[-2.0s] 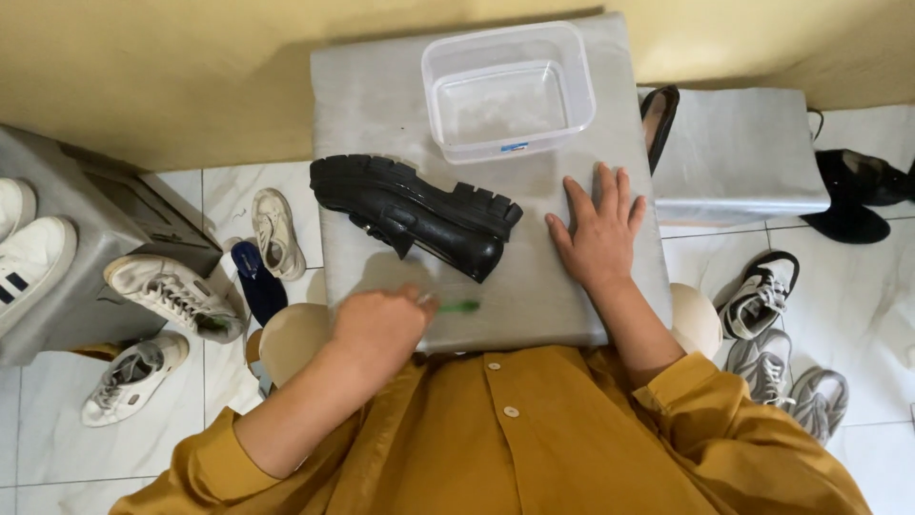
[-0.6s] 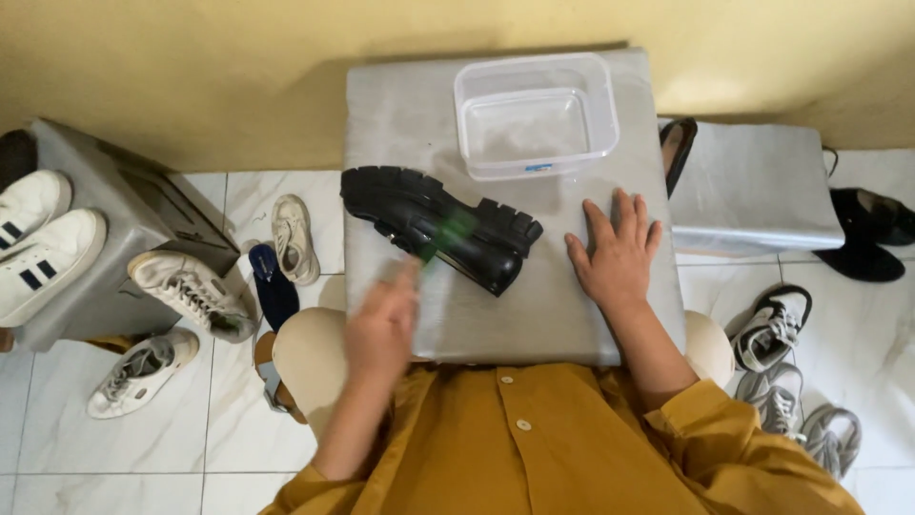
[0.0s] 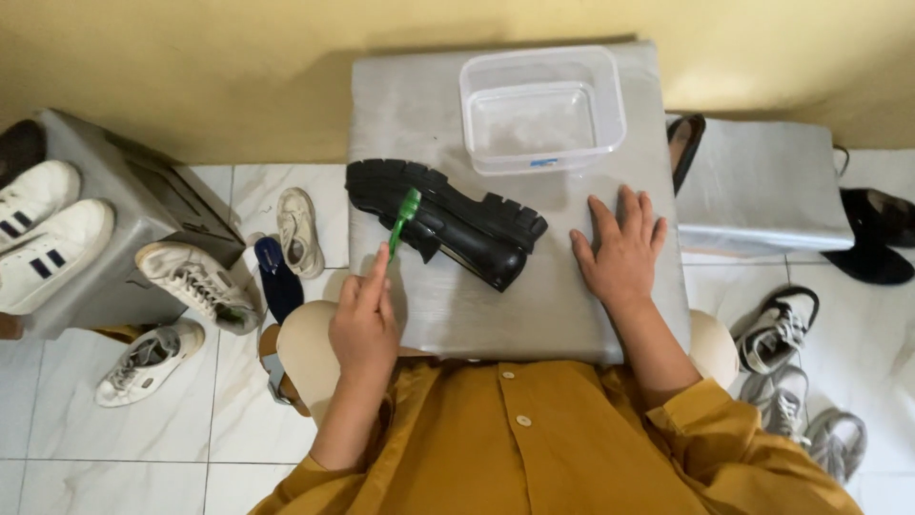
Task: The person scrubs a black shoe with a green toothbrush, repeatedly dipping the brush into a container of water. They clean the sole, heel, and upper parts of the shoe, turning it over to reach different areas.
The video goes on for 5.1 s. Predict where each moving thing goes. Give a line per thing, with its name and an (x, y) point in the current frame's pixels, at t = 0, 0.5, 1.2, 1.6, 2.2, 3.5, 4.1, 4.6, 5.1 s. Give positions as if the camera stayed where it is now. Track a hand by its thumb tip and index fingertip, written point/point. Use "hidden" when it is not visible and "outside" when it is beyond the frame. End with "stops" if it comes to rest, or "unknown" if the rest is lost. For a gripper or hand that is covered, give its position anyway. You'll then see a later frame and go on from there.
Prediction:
green toothbrush: (397, 230) (404, 234) (449, 261) (356, 228) (349, 222) (487, 279) (516, 307) (504, 301) (507, 301)
left hand: (387, 289)/(393, 248) (395, 290)/(401, 260) (426, 312)/(438, 281) (359, 281)/(352, 244) (355, 269)/(345, 236) (451, 321)/(472, 290) (472, 335)/(499, 310) (455, 319)/(476, 304) (456, 318)/(477, 305)

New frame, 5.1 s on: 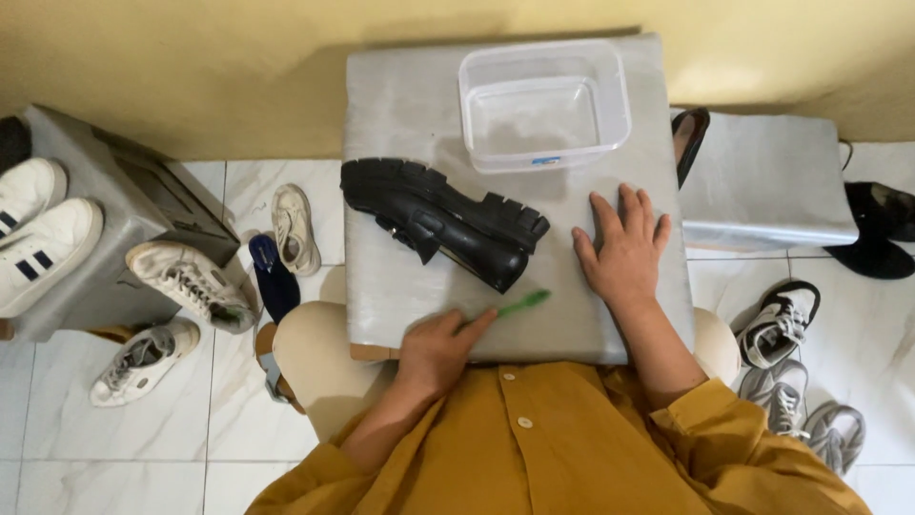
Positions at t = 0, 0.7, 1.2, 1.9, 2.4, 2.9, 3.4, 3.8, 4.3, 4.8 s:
green toothbrush: (512, 308) (457, 273) (502, 268) (521, 284) (528, 301) (539, 81) (536, 78) (551, 34) (473, 97) (387, 223)
left hand: (460, 325)/(481, 311) (440, 319)/(448, 291) (455, 307)/(477, 285) (473, 313)/(498, 288) (480, 322)/(504, 297) (489, 115)/(513, 99) (503, 92)/(512, 103) (504, 74)/(526, 51) (428, 161)/(447, 118) (371, 279)/(378, 250)

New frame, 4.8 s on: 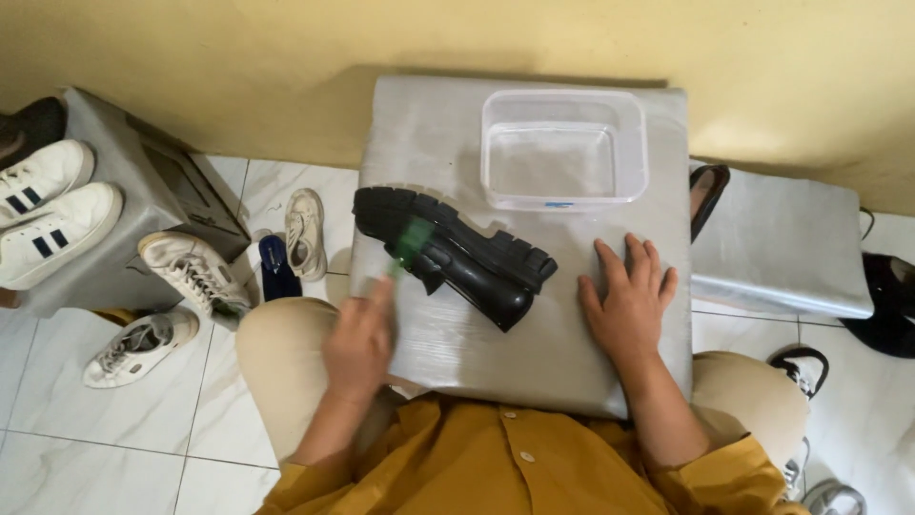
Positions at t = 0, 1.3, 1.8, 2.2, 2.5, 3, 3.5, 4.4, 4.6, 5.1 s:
green toothbrush: (402, 257) (421, 276) (406, 264) (459, 287) (423, 271) (366, 244) (327, 237) (493, 138) (534, 148) (558, 112)
black chunky-soled loafer: (455, 255) (455, 255) (455, 255) (455, 255) (455, 255) (455, 255) (482, 243) (470, 232) stops
left hand: (378, 310)/(390, 283) (390, 320)/(399, 295) (385, 313)/(389, 285) (418, 330)/(438, 308) (393, 314)/(407, 291) (356, 287)/(351, 257) (336, 281)/(321, 253) (456, 176)/(474, 147) (501, 156)/(521, 152) (517, 129)/(541, 127)
right hand: (584, 282)/(601, 245) (588, 281)/(605, 248) (589, 281)/(605, 247) (590, 281)/(606, 248) (589, 281)/(606, 249) (563, 312)/(593, 254) (535, 300)/(549, 242) (617, 264)/(635, 237) (611, 259)/(627, 231) (611, 257)/(627, 228)

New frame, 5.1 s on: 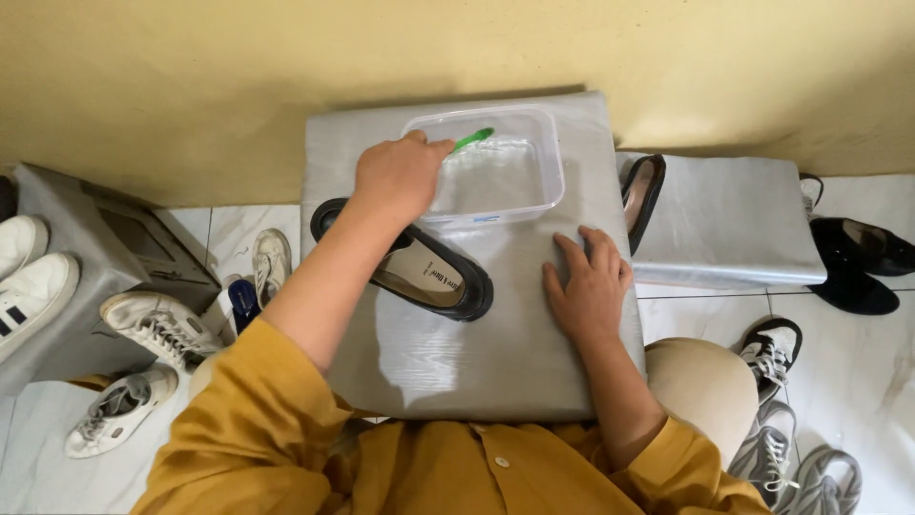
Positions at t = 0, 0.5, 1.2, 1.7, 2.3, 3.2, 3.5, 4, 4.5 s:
green toothbrush: (462, 143) (403, 190) (325, 266) (301, 263) (327, 271) (307, 250) (322, 256) (294, 254) (333, 288)
left hand: (424, 165)/(451, 158) (364, 229)/(386, 207) (307, 314)/(314, 284) (290, 314)/(296, 281) (304, 321)/(309, 291) (291, 304)/(302, 269) (300, 303)/(311, 267) (279, 306)/(286, 274) (303, 322)/(306, 296)

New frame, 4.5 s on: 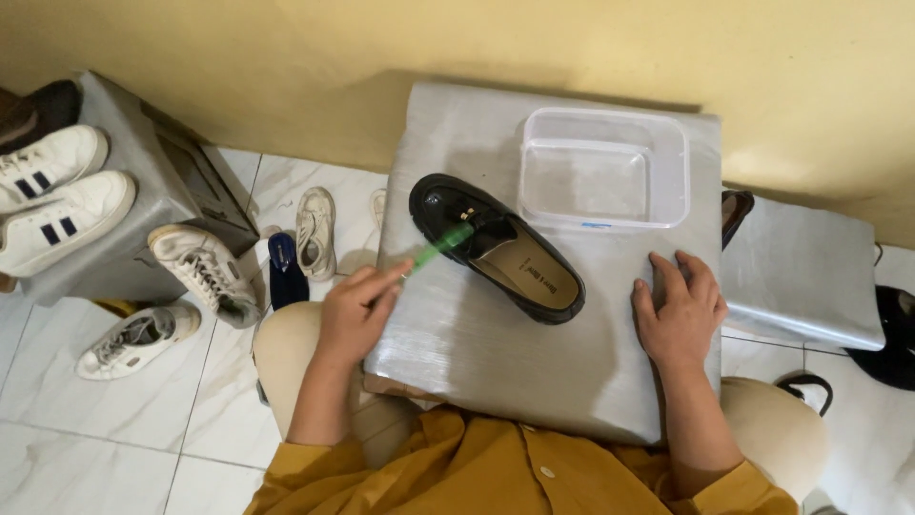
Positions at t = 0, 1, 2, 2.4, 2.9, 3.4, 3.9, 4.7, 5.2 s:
green toothbrush: (427, 255) (411, 238) (401, 211) (397, 210) (400, 209) (402, 180) (422, 177) (407, 200) (389, 253)
left hand: (390, 283)/(401, 257) (379, 272)/(391, 251) (382, 250)/(385, 223) (382, 254)/(385, 226) (381, 252)/(384, 225) (371, 205)/(388, 188) (379, 183)/(392, 185) (388, 248)/(395, 216) (391, 307)/(387, 264)

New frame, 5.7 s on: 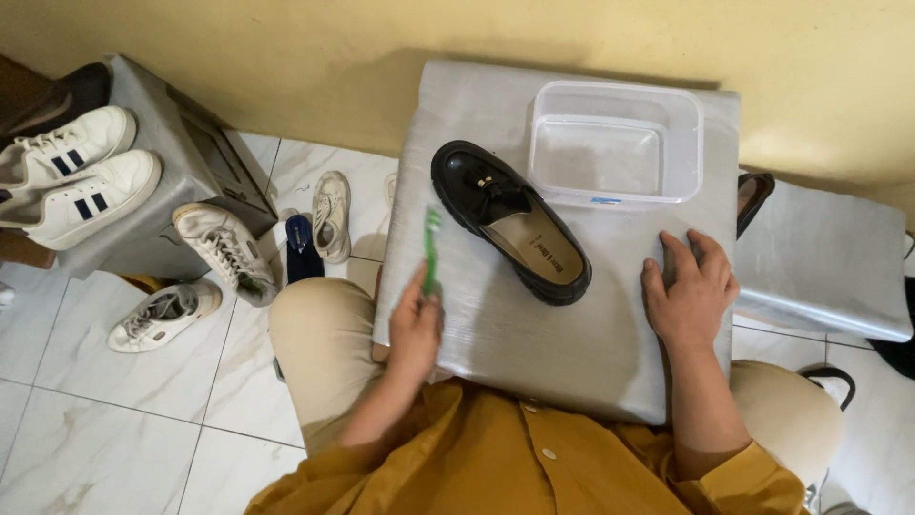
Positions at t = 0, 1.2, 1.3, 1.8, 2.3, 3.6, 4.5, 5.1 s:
green toothbrush: (430, 256) (412, 233) (436, 232) (420, 228) (423, 254) (423, 228) (504, 318) (570, 336)
left hand: (439, 301)/(433, 262) (428, 271)/(412, 239) (451, 273)/(434, 235) (431, 262)/(413, 233) (437, 290)/(423, 261) (432, 276)/(417, 240) (497, 367)/(497, 322) (512, 371)/(535, 338)

